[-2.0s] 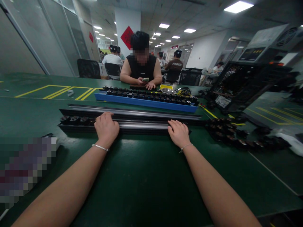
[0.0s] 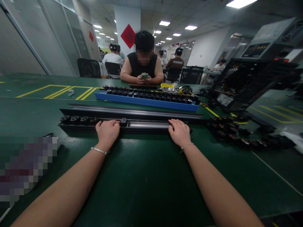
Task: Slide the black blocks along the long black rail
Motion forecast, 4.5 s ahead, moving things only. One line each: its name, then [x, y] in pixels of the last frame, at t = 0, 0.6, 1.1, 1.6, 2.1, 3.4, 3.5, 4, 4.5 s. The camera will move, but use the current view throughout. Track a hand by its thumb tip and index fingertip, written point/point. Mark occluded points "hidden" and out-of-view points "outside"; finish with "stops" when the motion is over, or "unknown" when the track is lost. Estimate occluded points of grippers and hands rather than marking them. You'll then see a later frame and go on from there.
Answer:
small black block: [124, 122] [126, 122] [129, 122] [133, 123] [135, 122] [140, 123] [140, 123] [143, 123] [146, 123]
left hand: [116, 124]/[120, 123] [118, 124]/[122, 123] [122, 125]/[125, 124] [127, 126]/[128, 124] [129, 128]/[130, 124] [132, 131]/[135, 124] [133, 131]/[135, 124] [134, 133]/[138, 123] [135, 133]/[140, 124]

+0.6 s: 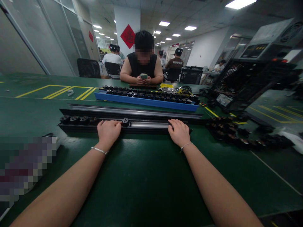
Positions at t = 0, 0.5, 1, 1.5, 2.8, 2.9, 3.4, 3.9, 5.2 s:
small black block: [125, 122] [129, 122] [132, 123] [135, 122] [139, 123] [140, 123] [143, 123] [145, 123] [155, 123]
left hand: [118, 124]/[121, 123] [122, 125]/[125, 124] [127, 126]/[128, 124] [129, 128]/[130, 124] [132, 131]/[135, 124] [132, 131]/[135, 124] [134, 133]/[138, 123] stops

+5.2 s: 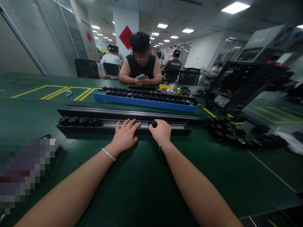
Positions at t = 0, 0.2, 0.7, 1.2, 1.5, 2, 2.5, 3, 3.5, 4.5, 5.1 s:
small black block: [154, 124] [155, 123] [158, 124] [163, 124] [164, 125] [166, 124] [169, 124] [177, 125] [180, 124] [188, 125] [196, 125]
right hand: [152, 124]/[152, 124] [152, 125]/[153, 124] [156, 125]/[157, 125] [160, 125]/[161, 126] [162, 126]/[162, 126] [163, 125]/[163, 125] [167, 126]/[167, 126] [174, 126]/[174, 125] [177, 126]/[177, 124] [184, 126]/[186, 123] [191, 126]/[193, 124]

